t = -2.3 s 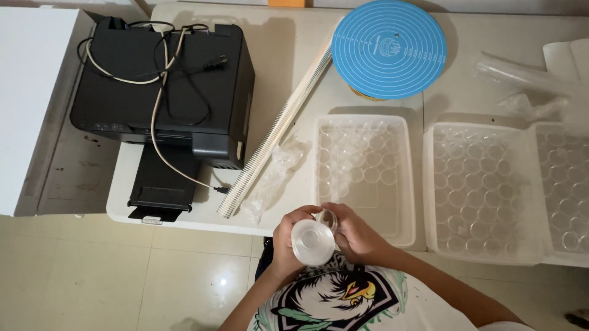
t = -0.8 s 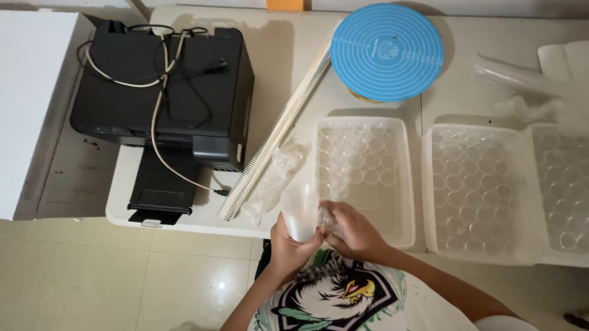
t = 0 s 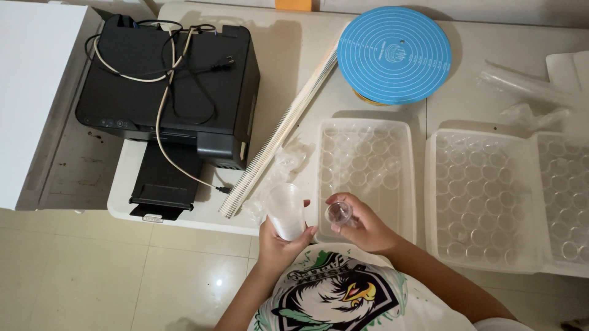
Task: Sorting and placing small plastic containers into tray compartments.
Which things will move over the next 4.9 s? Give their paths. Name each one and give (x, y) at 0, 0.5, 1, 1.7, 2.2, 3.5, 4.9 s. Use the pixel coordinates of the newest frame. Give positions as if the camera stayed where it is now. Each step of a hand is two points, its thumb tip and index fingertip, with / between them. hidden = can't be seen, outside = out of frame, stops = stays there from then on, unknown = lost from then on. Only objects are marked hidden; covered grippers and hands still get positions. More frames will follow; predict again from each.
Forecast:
stack of clear plastic cups: (286, 212) (298, 215) (299, 214) (305, 218) (309, 214) (275, 223) (258, 231)
small clear plastic cup: (339, 213) (342, 209) (335, 208) (338, 220) (345, 216) (359, 220) hidden
small clear plastic cup: hidden hidden (324, 220) (325, 226) (327, 224) (312, 223) hidden
left hand: (315, 228)/(305, 204) (322, 233)/(308, 209) (329, 233)/(316, 211) (325, 237)/(310, 213) (323, 235)/(309, 216) (304, 238)/(298, 224) (290, 239)/(279, 228)
right hand: (333, 229)/(328, 206) (335, 222)/(330, 198) (340, 216)/(324, 195) (345, 227)/(332, 209) (353, 225)/(342, 209) (355, 220)/(358, 197) (384, 186)/(381, 164)

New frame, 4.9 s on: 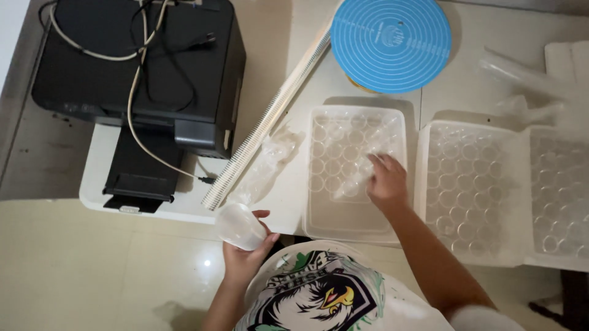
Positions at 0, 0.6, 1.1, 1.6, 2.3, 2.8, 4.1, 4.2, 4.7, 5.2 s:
stack of clear plastic cups: (241, 227) (220, 241) (235, 232) (238, 234) (245, 233) (236, 219) (209, 216) (214, 214) (227, 212) (287, 223)
left hand: (275, 235)/(264, 224) (257, 245)/(244, 226) (268, 240)/(261, 236) (271, 241)/(263, 234) (276, 241)/(266, 223) (265, 228)/(256, 214) (241, 225)/(232, 214) (245, 223)/(236, 217) (256, 223)/(248, 210) (301, 235)/(291, 203)
right hand: (373, 178)/(371, 155) (326, 151)/(337, 125) (333, 165)/(328, 148) (332, 166)/(326, 151) (336, 168)/(329, 152) (350, 157)/(347, 135) (369, 180)/(365, 160) (370, 185)/(369, 166) (362, 204)/(377, 181) (290, 237)/(292, 211)

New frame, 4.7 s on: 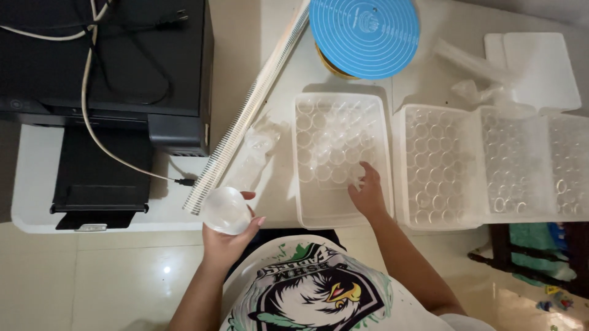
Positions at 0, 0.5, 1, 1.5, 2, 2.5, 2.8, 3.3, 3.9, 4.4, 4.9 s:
stack of clear plastic cups: (226, 211) (299, 213) (260, 220) (236, 219) (249, 214) (281, 227) (281, 218) (253, 223) (259, 215) (282, 211) (290, 223)
small clear plastic cup: hidden hidden (368, 185) (370, 177) (374, 171) stops
small clear plastic cup: hidden hidden hidden hidden hidden hidden (315, 214) (312, 193) (319, 200) (312, 209) (318, 212)
left hand: (260, 218)/(250, 205) (314, 224)/(301, 192) (305, 221)/(289, 196) (282, 221)/(265, 201) (287, 221)/(274, 203) (308, 235)/(298, 211) (308, 232)/(296, 205) (287, 225)/(270, 205) (290, 222)/(278, 206) (297, 223)/(280, 199) (296, 227)/(283, 203)
right hand: (350, 186)/(362, 162) (291, 228)/(291, 201) (348, 189)/(360, 176) (358, 179)/(372, 175) (356, 196)/(370, 183) (298, 237)/(298, 217) (306, 226)/(308, 201) (312, 203)/(316, 187) (321, 210)/(319, 206) (311, 225)/(303, 197) (318, 225)/(309, 199)

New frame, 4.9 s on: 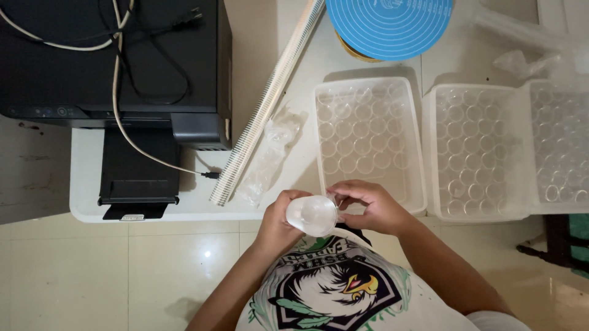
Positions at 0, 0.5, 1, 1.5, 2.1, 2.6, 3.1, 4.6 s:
stack of clear plastic cups: (311, 215) (307, 214) (271, 211) (274, 210) (301, 212) (289, 209) (293, 217) (290, 219)
small clear plastic cup: (339, 204) (341, 201) (333, 184) (333, 183) stops
small clear plastic cup: hidden hidden (299, 196) (301, 196) (329, 206) (353, 185) (350, 179) (350, 179)
small clear plastic cup: hidden hidden hidden hidden hidden hidden (319, 204) (365, 180)
left hand: (318, 219)/(304, 196) (314, 217)/(300, 195) (295, 210)/(273, 193) (297, 211)/(275, 194) (313, 218)/(300, 198) (308, 216)/(290, 196) (321, 223)/(303, 196) (313, 225)/(298, 199)
right hand: (339, 217)/(329, 191) (342, 213)/(339, 188) (333, 197)/(333, 181) (335, 192)/(338, 185) (329, 216)/(329, 207) (352, 191)/(352, 187) (326, 213)/(323, 195) (366, 196)/(378, 172)

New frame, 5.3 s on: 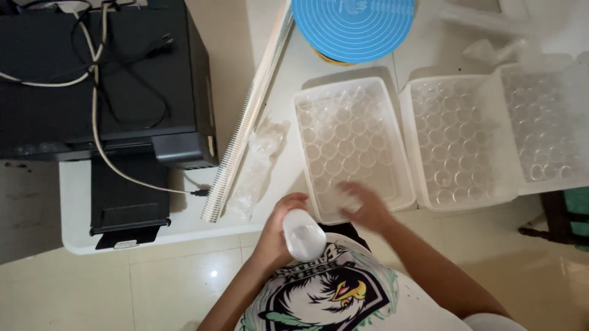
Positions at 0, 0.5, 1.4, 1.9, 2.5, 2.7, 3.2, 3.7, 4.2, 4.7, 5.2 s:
stack of clear plastic cups: (303, 234) (285, 228) (313, 230) (306, 228) (279, 223) stops
small clear plastic cup: (347, 200) (376, 178) (373, 173) stops
small clear plastic cup: hidden hidden hidden (327, 216) (392, 176) (389, 171) (387, 163) (387, 159) stops
left hand: (315, 235)/(306, 208) (301, 236)/(293, 204) (325, 238)/(316, 204) (327, 231)/(316, 204) (308, 226)/(296, 201) (306, 227)/(292, 203) stops
right hand: (340, 210)/(339, 186) (373, 188)/(377, 170) (310, 233)/(304, 209) (317, 227)/(314, 202) (387, 185)/(398, 168) (385, 182)/(396, 166) (382, 172)/(396, 157) (385, 168)/(397, 152) (383, 166)/(393, 151) (390, 166)/(396, 151) (388, 168)/(387, 164)

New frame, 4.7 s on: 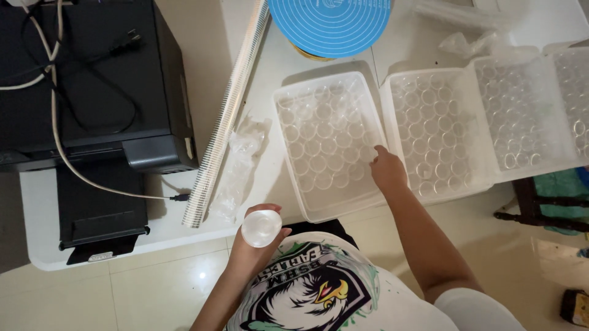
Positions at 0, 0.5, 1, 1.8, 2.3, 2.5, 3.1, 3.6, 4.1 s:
stack of clear plastic cups: (261, 228) (261, 227) (262, 226) (285, 231) (263, 227) (263, 227) (266, 227) (285, 227) (287, 226)
small clear plastic cup: hidden hidden hidden hidden (383, 180) (376, 174) (373, 168) stops
left hand: (289, 232)/(277, 210) (287, 231)/(276, 210) (288, 232)/(276, 210) (309, 233)/(296, 204) (294, 221)/(275, 201) (292, 222)/(275, 202) (292, 225)/(276, 205) (307, 229)/(293, 202) (302, 231)/(288, 202)
right hand: (373, 163)/(378, 148) (370, 166)/(369, 161) (376, 165)/(371, 157) (299, 231)/(292, 205) (371, 181)/(386, 164) (374, 182)/(383, 165) (369, 178)/(382, 153) (309, 223)/(304, 198) (296, 229)/(289, 203)

